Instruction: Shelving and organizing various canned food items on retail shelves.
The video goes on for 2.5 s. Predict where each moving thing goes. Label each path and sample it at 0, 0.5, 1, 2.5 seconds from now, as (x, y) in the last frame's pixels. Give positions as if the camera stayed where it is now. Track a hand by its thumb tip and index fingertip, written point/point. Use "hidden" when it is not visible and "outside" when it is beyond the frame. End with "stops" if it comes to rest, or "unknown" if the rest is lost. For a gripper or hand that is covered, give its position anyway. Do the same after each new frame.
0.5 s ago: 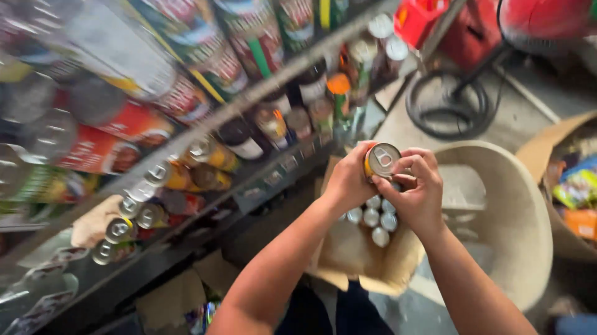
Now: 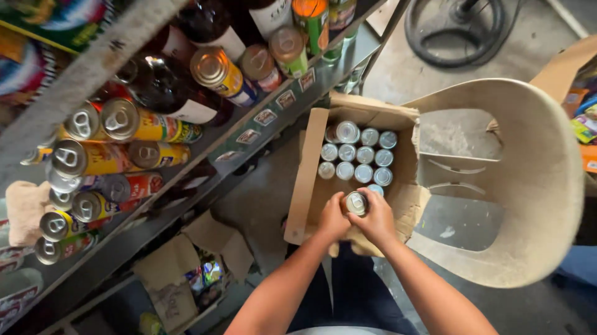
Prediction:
small orange pull-tab can: (355, 203) (333, 191) (331, 187) hidden
left hand: (352, 212)/(343, 192) (336, 194)/(323, 188) (336, 194)/(323, 186) (197, 146)/(182, 132)
right hand: (348, 213)/(358, 190) (337, 194)/(337, 178) (341, 190)/(339, 177) (182, 133)/(181, 114)

